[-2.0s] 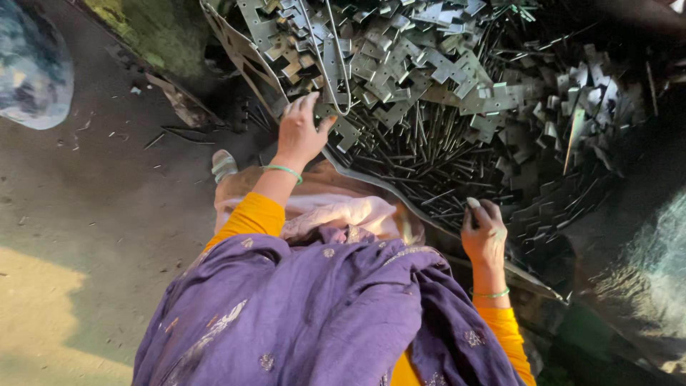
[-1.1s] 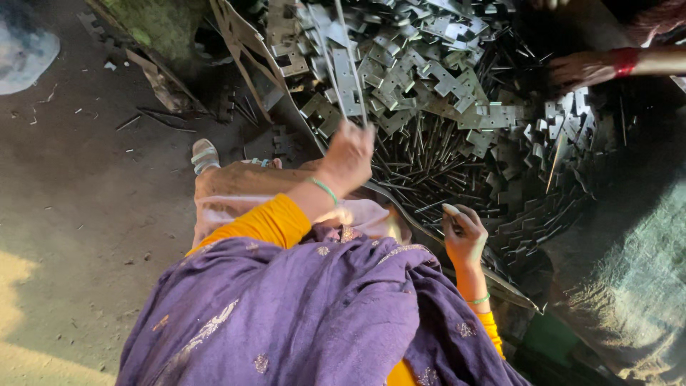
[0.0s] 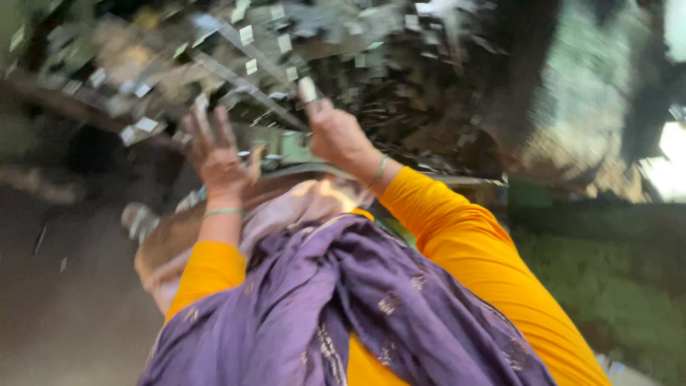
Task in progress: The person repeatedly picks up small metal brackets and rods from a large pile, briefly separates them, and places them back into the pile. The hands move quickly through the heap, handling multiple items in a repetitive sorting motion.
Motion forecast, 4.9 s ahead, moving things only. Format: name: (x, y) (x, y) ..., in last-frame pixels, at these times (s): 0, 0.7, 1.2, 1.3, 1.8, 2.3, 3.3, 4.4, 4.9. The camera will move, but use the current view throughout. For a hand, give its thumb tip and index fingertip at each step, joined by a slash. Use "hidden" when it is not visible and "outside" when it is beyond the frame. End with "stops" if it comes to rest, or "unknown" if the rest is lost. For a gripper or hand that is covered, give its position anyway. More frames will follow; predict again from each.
U-shaped metal rod tongs: (255, 75) (511, 16) (492, 46) (493, 52) (467, 116) (448, 143) (103, 28) (196, 87) (196, 87)
left hand: (262, 148)/(218, 106) (268, 132)/(236, 110) (266, 131)/(238, 111) (266, 130)/(238, 112) (258, 127)/(233, 109) (255, 129)/(228, 108) (260, 140)/(246, 112) (235, 135)/(240, 132) (217, 125)/(205, 121)
right hand: (319, 127)/(319, 111) (486, 69)/(514, 53) (480, 88)/(486, 82) (486, 95)/(491, 89) (490, 183)/(497, 158) (477, 201)/(485, 167) (165, 66)/(165, 15) (381, 122)/(398, 89) (396, 134)/(405, 99)

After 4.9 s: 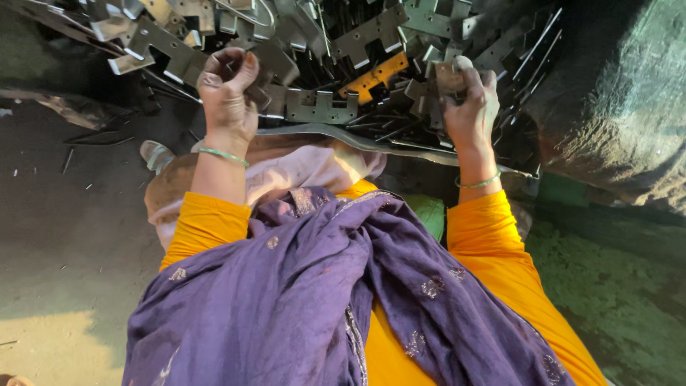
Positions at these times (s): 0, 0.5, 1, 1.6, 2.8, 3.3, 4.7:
notched steel hinge leaf: (257, 66) (338, 106) (352, 113) (324, 112) (433, 89) (639, 88) (638, 86)
notched steel hinge leaf: (448, 86) (472, 91) (461, 98) (470, 109) (446, 84) (646, 95) (652, 83)
notched steel hinge leaf: hidden hidden hidden hidden (255, 98) (281, 97) (327, 72)
left hand: (253, 54)/(240, 47) (346, 107)/(347, 101) (367, 113)/(366, 108) (334, 112)/(336, 104) (385, 136)/(371, 78) (311, 113)/(304, 91) (337, 66)/(339, 61)
right hand: (442, 100)/(463, 60) (457, 97)/(471, 79) (448, 102)/(464, 60) (475, 96)/(486, 67) (452, 115)/(444, 75) (617, 87)/(635, 72) (522, 82)/(530, 66)

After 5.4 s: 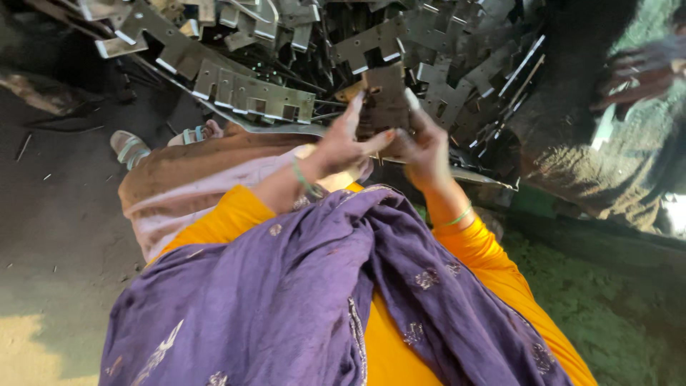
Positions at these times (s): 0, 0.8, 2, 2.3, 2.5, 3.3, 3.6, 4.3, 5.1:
notched steel hinge leaf: (378, 96) (608, 103) (608, 103) (608, 103) (608, 103) hidden hidden hidden hidden
notched steel hinge leaf: (393, 96) (622, 107) (622, 107) (622, 107) (622, 107) hidden hidden hidden hidden
notched steel hinge leaf: hidden (260, 39) (346, 110) (409, 100) (584, 116) (623, 129) stops
notched steel hinge leaf: hidden hidden (367, 123) (421, 97) (596, 117) (636, 133) stops
notched steel hinge leaf: hidden hidden hidden hidden (313, 101) (264, 50) (320, 105) (305, 82) (544, 97)
notched steel hinge leaf: hidden hidden hidden hidden hidden hidden (420, 98) (451, 112) (552, 98)
left hand: (388, 132)/(372, 96) (279, 60)/(273, 28) (345, 98)/(359, 90) (364, 142)/(367, 91) (291, 108)/(302, 93) (214, 12)/(231, 3) (321, 102)/(323, 101) (327, 80)/(329, 76) (343, 66)/(325, 15)
right hand: (396, 133)/(403, 99) (464, 101)/(499, 64) (374, 143)/(372, 125) (427, 125)/(424, 94) (553, 118)/(569, 96) (406, 121)/(392, 103) (419, 109)/(406, 95) (464, 124)/(469, 105) (517, 115)/(528, 91)

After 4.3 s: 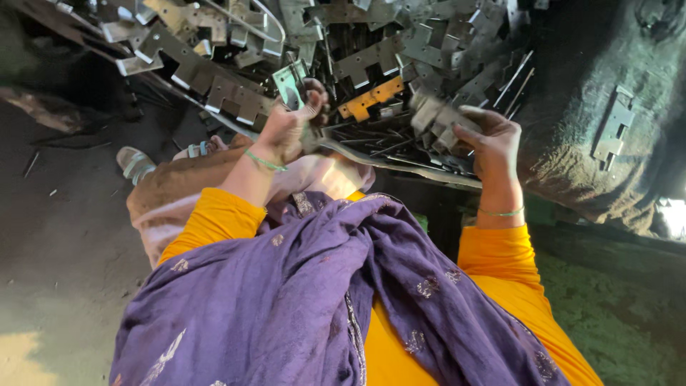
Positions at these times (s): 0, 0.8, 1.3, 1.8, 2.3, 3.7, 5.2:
notched steel hinge leaf: (294, 94) (530, 102) (593, 118) (593, 118) (593, 118) hidden hidden
notched steel hinge leaf: (442, 118) (540, 102) (604, 119) (604, 119) (604, 119) hidden hidden
notched steel hinge leaf: hidden hidden (290, 9) (262, 30) (294, 112) (617, 132) (583, 121)
notched steel hinge leaf: hidden hidden hidden (410, 51) (451, 114) (626, 135) (596, 124)
notched steel hinge leaf: hidden hidden hidden hidden hidden (253, 100) (272, 82)
left hand: (319, 90)/(321, 86) (335, 75)/(316, 27) (319, 48)/(301, 14) (238, 6)/(259, 4) (308, 113)/(309, 112) (274, 106)/(275, 95) (281, 84)/(284, 82)
right hand: (456, 129)/(461, 110) (508, 119)/(518, 95) (519, 94)/(546, 58) (409, 71)/(412, 37) (452, 101)/(466, 73) (590, 132)/(618, 130) (452, 125)/(452, 103)

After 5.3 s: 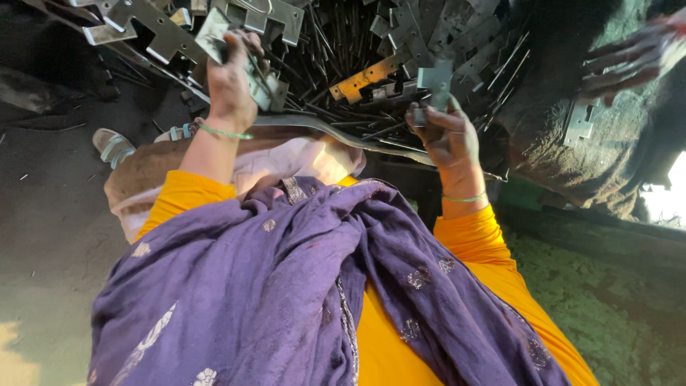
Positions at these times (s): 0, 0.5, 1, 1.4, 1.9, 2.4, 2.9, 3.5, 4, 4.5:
notched steel hinge leaf: (238, 59) (331, 113) (616, 105) (585, 99) stops
notched steel hinge leaf: (434, 91) (342, 119) (625, 108) (598, 103) stops
notched steel hinge leaf: hidden (248, 84) (256, 85) (301, 84) (299, 67) (275, 98) (178, 75) (288, 102) (361, 93) (565, 110)
notched steel hinge leaf: hidden hidden hidden hidden (404, 47) (341, 93) (327, 113) (303, 101) (373, 89) (581, 111)
left hand: (231, 34)/(247, 45) (315, 74)/(352, 84) (275, 93)/(277, 90) (305, 99)/(293, 92) (312, 69)/(321, 43) (278, 105)/(283, 97) (208, 140)/(148, 39) (275, 89)/(317, 77) (272, 84)/(229, 31) (228, 65)/(228, 44)
right hand: (432, 113)/(433, 91) (351, 140)/(342, 118) (605, 101)/(639, 87) (481, 67)/(495, 46) (405, 73)/(423, 36) (352, 101)/(343, 86) (339, 118)/(323, 105) (312, 111)/(312, 89) (393, 114)/(380, 86) (523, 119)/(536, 103)

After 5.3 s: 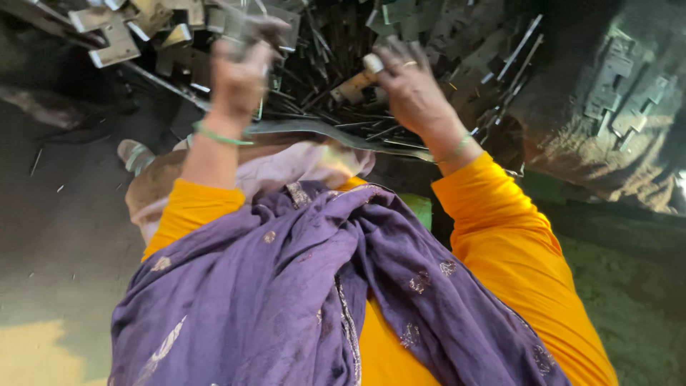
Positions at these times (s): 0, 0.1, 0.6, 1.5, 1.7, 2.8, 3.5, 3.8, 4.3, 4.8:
notched steel hinge leaf: (249, 38) (291, 69) (271, 98) (307, 118) (351, 87) (599, 88) (599, 88) (599, 88) hidden hidden
notched steel hinge leaf: hidden hidden (415, 89) (321, 122) (365, 86) (612, 91) (612, 91) (612, 91) hidden hidden
notched steel hinge leaf: hidden hidden (197, 77) (197, 77) (201, 73) (221, 48) (268, 105) (209, 83) (333, 104) (601, 111)
notched steel hinge leaf: hidden hidden hidden hidden hidden (457, 101) (482, 100) (427, 84) (338, 110) (604, 119)
thin steel hinge pin: hidden hidden hidden hidden hidden hidden (310, 87) (225, 75) (321, 89) hidden
left hand: (264, 46)/(278, 34) (290, 76)/(303, 62) (290, 101)/(288, 100) (310, 93)/(331, 81) (358, 137)/(334, 85) (178, 2)/outside (280, 114)/(281, 100) (188, 51)/(200, 46) (321, 85)/(348, 92) (288, 70)/(290, 52)
right hand: (388, 86)/(373, 60) (365, 89)/(344, 66) (421, 67)/(416, 58) (343, 141)/(326, 119) (378, 118)/(366, 82) (451, 110)/(471, 54) (506, 78)/(515, 65) (435, 87)/(432, 59) (353, 139)/(339, 102) (593, 110)/(600, 91)

